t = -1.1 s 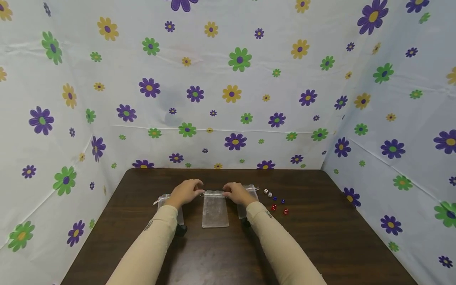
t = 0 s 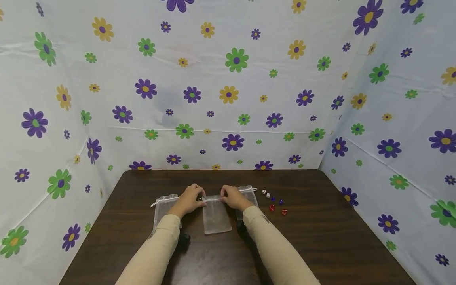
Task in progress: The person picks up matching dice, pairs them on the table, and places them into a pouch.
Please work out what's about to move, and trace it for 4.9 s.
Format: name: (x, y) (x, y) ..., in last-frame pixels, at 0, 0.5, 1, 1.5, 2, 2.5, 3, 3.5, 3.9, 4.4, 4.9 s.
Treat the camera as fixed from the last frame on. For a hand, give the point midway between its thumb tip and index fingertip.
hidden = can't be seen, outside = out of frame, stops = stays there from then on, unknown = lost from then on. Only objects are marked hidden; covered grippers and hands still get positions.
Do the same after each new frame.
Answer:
sheer white drawstring pouch: (216, 215) (211, 202) (210, 187) (211, 201) (208, 205) stops
left hand: (204, 203) (201, 188) (201, 187) (203, 204) (202, 210) stops
right hand: (220, 200) (219, 186) (219, 188) (215, 205) (214, 209) (215, 211) (229, 190) (263, 190) (263, 191) (263, 192) (259, 194)

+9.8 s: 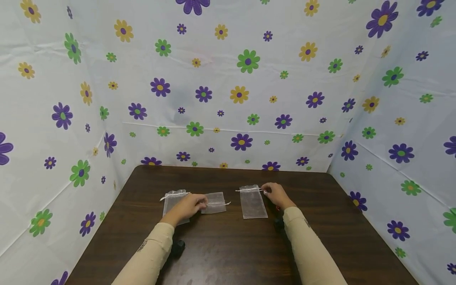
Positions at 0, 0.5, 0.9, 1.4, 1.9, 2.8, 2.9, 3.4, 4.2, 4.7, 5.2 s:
white die: (264, 192) (261, 189) (259, 187) (256, 187) (255, 186) (251, 185) (250, 186) (247, 185) (243, 188) (238, 190) (234, 192)
right hand: (263, 193) (260, 189) (258, 188) (256, 187) (254, 187) (249, 186) (248, 186) (244, 185) (241, 187) (236, 191) (232, 192)

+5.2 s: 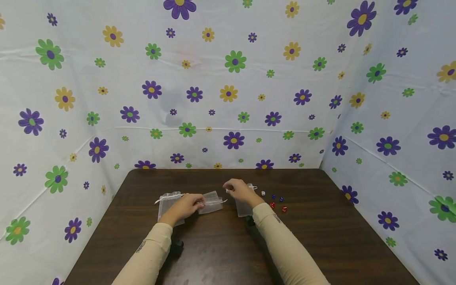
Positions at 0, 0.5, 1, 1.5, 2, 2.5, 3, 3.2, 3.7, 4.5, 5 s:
white die: (227, 191) (224, 191) (220, 191) (218, 195) (218, 196) (215, 208) stops
right hand: (225, 191) (221, 191) (218, 192) (215, 195) (215, 196) (214, 197) (220, 193) (221, 192) (231, 186) (262, 190) (263, 193)

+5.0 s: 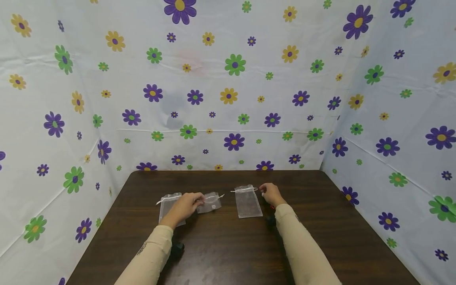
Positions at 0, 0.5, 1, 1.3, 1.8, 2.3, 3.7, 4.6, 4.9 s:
white die: (263, 194) (262, 194) (262, 193) (262, 194) (261, 192) (258, 191) (250, 186) (246, 186) (244, 186)
right hand: (263, 194) (263, 195) (263, 195) (263, 195) (260, 193) (260, 192) (251, 188) (244, 187) (243, 187)

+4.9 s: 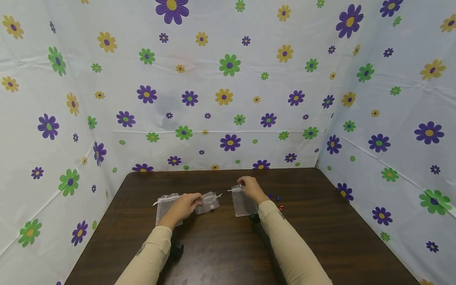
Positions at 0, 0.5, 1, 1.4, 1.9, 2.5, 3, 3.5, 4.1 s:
white die: (241, 185) (238, 185) (236, 185) (234, 184) (232, 184) (230, 184) (228, 185) stops
right hand: (239, 186) (237, 185) (235, 184) (233, 184) (230, 183) (227, 184) (226, 185) stops

